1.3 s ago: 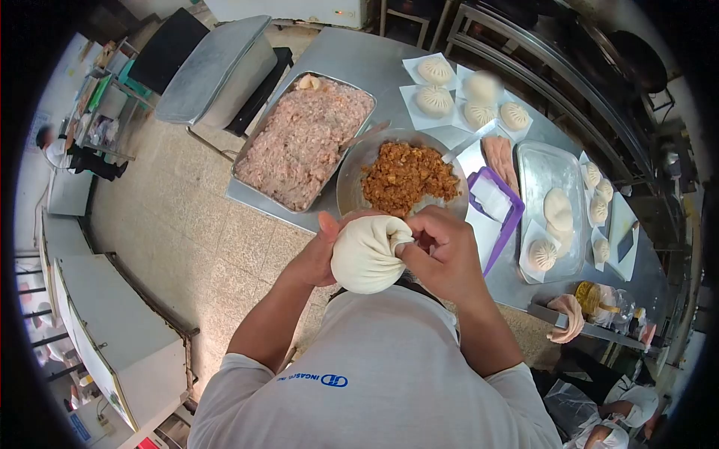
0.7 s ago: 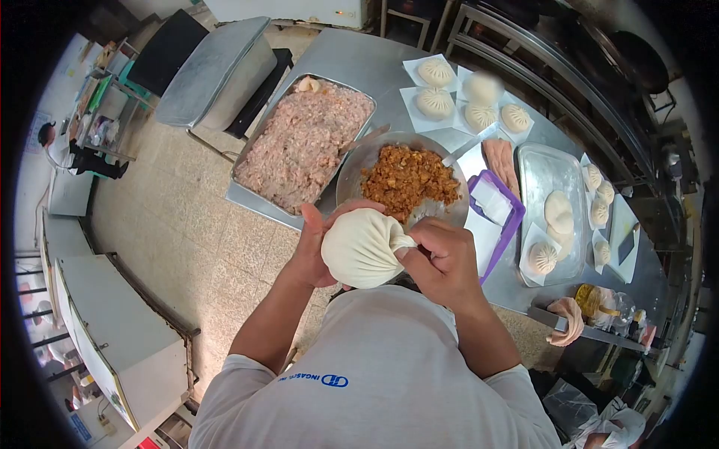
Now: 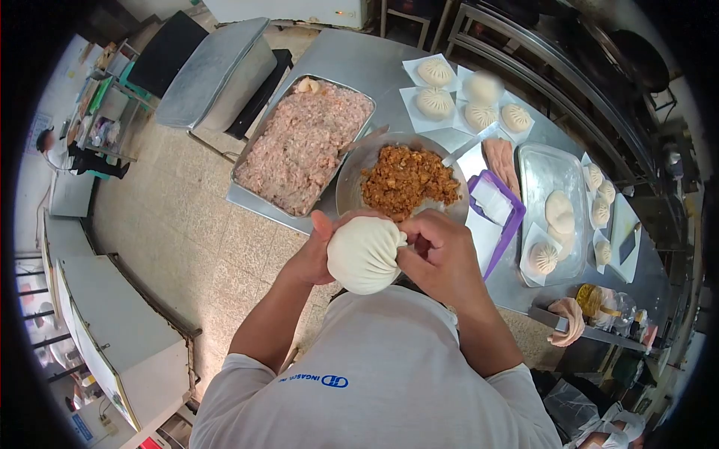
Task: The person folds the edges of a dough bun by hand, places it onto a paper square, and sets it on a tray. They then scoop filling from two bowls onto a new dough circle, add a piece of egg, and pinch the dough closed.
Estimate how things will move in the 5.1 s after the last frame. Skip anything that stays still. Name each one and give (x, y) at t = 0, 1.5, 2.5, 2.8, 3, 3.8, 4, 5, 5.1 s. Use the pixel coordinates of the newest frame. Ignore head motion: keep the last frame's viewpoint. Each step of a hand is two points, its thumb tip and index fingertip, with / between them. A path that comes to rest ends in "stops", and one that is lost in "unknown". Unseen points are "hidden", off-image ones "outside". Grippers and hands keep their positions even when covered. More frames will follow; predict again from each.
pleated dough bun: (365, 255) (361, 270) (346, 260) (345, 262) (355, 259) (381, 263) (389, 270) (446, 280) (443, 278)
left hand: (303, 209)/(385, 211) (302, 211)/(382, 225) (280, 217)/(358, 211) (291, 212)/(371, 216) (294, 210)/(375, 214) (322, 210)/(394, 215) (336, 212)/(409, 224) (383, 232)/(453, 232) (383, 229)/(453, 230)
right hand: (404, 240)/(408, 239) (397, 267)/(402, 260) (373, 271)/(375, 257) (366, 272)/(367, 264) (374, 267)/(379, 261) (397, 279)/(397, 269) (407, 289)/(407, 276) (463, 287)/(469, 277) (459, 286)/(466, 278)

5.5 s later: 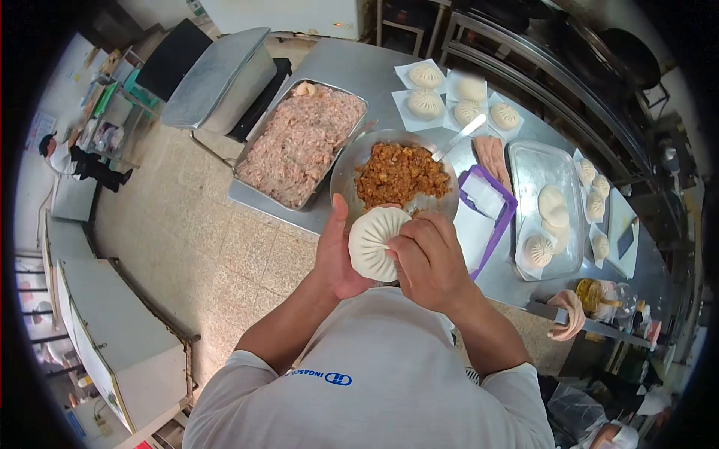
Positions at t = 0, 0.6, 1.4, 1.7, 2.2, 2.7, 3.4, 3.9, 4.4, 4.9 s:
pleated dough bun: (380, 242) (382, 201) (464, 281) (531, 282) (555, 268) (546, 259) (499, 227) (536, 163) (536, 116) (533, 125)
white paper square: hidden hidden hidden hidden (482, 199) (498, 203) (477, 217) (522, 163) (530, 118) (532, 127)
left hand: (329, 192)/(400, 204) (325, 166)/(383, 160) (449, 284)/(460, 243) (476, 242)/(486, 218) (468, 221)/(472, 208) (493, 204)/(494, 192) (480, 214)/(481, 203) (518, 144)/(522, 152) (510, 156)/(505, 161) (502, 187)/(500, 194)
right hand: (394, 248)/(396, 235) (442, 200)/(402, 161) (501, 292)/(477, 242) (566, 283)/(540, 254) (586, 266)/(557, 242) (577, 262)/(550, 233) (489, 234)/(512, 203) (531, 169)/(541, 141) (530, 117)/(539, 103) (560, 182)/(565, 187)

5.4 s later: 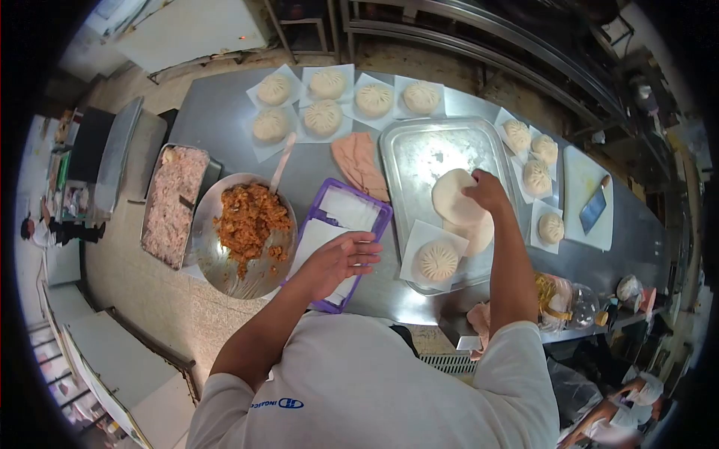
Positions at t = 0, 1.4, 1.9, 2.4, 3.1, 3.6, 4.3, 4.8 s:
flat dough circle: (457, 196) (164, 324) (199, 305) (197, 306) (192, 300) (163, 300) (169, 301) (196, 310)
metal filling spatula: (189, 204) hidden (232, 233) (231, 264) (211, 297) (177, 309) (182, 307) (242, 280)
left hand: (349, 239)/(371, 233) (145, 324)/(166, 303) (182, 293)/(204, 282) (178, 294)/(202, 280) (180, 285)/(196, 275) (156, 295)/(164, 276) (153, 297)/(169, 275) (179, 305)/(194, 289)
right hand: (461, 187)/(471, 181) (177, 201)/(182, 195) (253, 250)/(249, 235) (248, 279)/(240, 261) (229, 311)/(222, 300) (201, 328)/(189, 318) (209, 327)/(196, 317) (263, 290)/(256, 277)

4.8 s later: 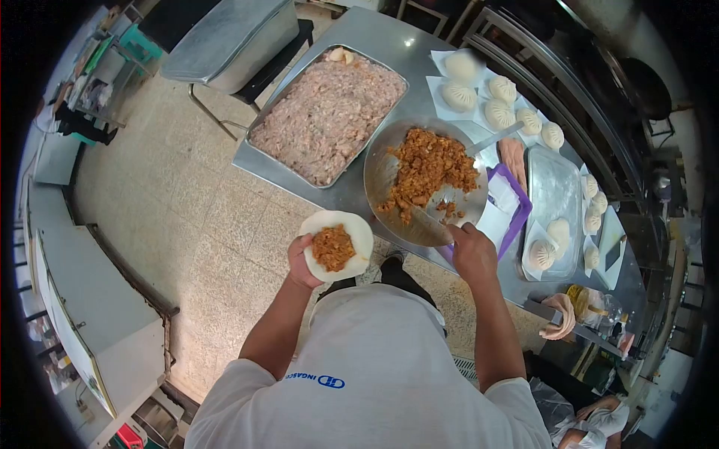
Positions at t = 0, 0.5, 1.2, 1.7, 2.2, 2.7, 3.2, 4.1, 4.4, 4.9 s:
flat dough circle: (336, 245) (369, 247) (331, 233) (317, 230) (332, 234) (348, 231) (313, 210) (280, 212) (280, 213) (268, 221)
metal filling spatula: (431, 222) (411, 249) (366, 245) (351, 244) (365, 229) (404, 229) (375, 222) (366, 110) (365, 87) (330, 106)
left hand: (306, 233)/(337, 218) (355, 229)/(379, 221) (312, 220)/(334, 200) (293, 219)/(322, 197) (307, 232)/(338, 203) (331, 223)/(351, 211) (284, 208)/(314, 187) (244, 206)/(280, 189) (245, 217)/(274, 191) (240, 228)/(264, 202)
right hand: (459, 238)/(451, 224) (439, 278)/(432, 261) (413, 267)/(403, 254) (411, 253)/(392, 242) (424, 243)/(407, 229) (438, 258)/(430, 244) (419, 258)/(411, 240) (429, 141)/(412, 120) (387, 101)/(379, 87) (351, 108)/(338, 99)

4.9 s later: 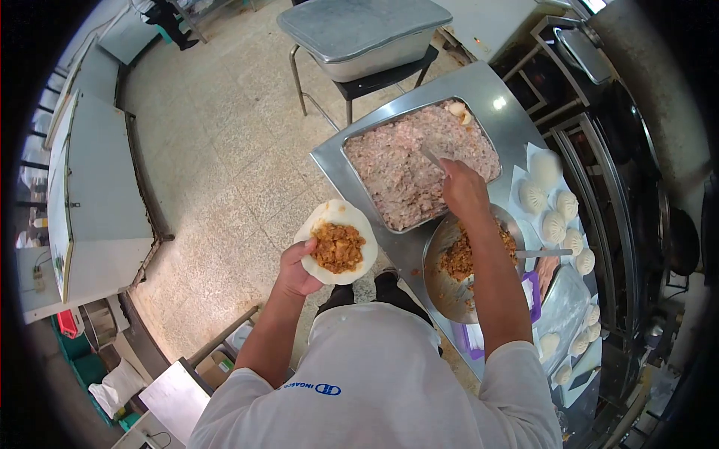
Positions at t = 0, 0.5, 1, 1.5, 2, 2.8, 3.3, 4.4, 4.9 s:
flat dough circle: (336, 242) (333, 234) (375, 235) (365, 210) (352, 211) (343, 249) (356, 236) (370, 236) (365, 234)
metal filling spatula: (435, 161) (417, 190) (398, 254) (409, 247) (390, 250) (427, 230) (415, 239) (470, 149) (479, 151)
left hand: (309, 237)/(338, 220) (311, 219)/(339, 208) (347, 211)/(383, 208) (350, 215)/(370, 184) (335, 217)/(350, 187) (314, 241)/(345, 225) (343, 241)/(363, 215) (327, 227)/(371, 208) (335, 229)/(369, 212)
right hand: (452, 174)/(445, 158) (441, 200)/(433, 189) (427, 278)/(422, 264) (429, 294)/(430, 276) (439, 286)/(432, 266) (458, 236)/(455, 233) (447, 268)/(443, 256) (481, 171)/(482, 167) (487, 174)/(488, 169)

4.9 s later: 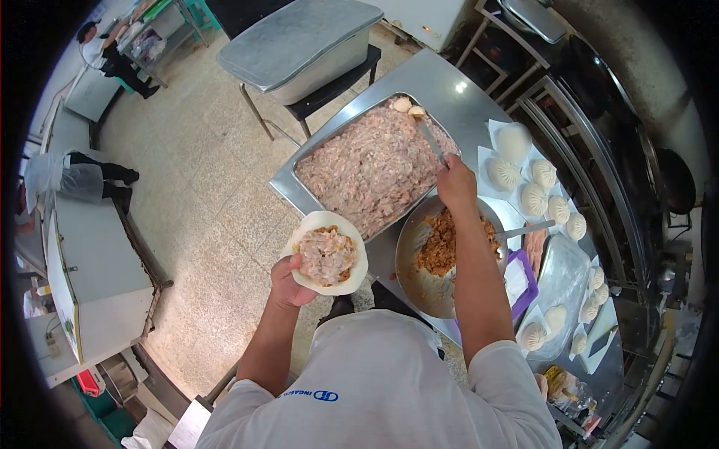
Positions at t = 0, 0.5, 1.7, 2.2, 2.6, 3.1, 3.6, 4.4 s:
flat dough circle: (325, 253) (323, 236) (321, 237) (304, 259) (350, 284) (340, 295) (320, 295) (352, 333)
metal filling spatula: (431, 141) (437, 147) (371, 240) (421, 202) (428, 202) stops
piece of boiled egg: (417, 112) (416, 115) (319, 243) (308, 260) (347, 295) (336, 302) (321, 302) (352, 350)
left hand: (292, 254)/(326, 230) (294, 238)/(326, 211) (297, 234)/(319, 213) (282, 271)/(310, 236) (342, 277)/(351, 265) (325, 292)/(341, 268) (255, 264)/(312, 262) (282, 300)/(352, 296)
right hand: (443, 163)/(445, 158) (448, 168)/(451, 157) (414, 277)/(402, 258) (454, 215)/(448, 205) (390, 261)/(350, 260) (383, 277)/(354, 263) (386, 313)/(362, 285) (399, 343)/(406, 345)

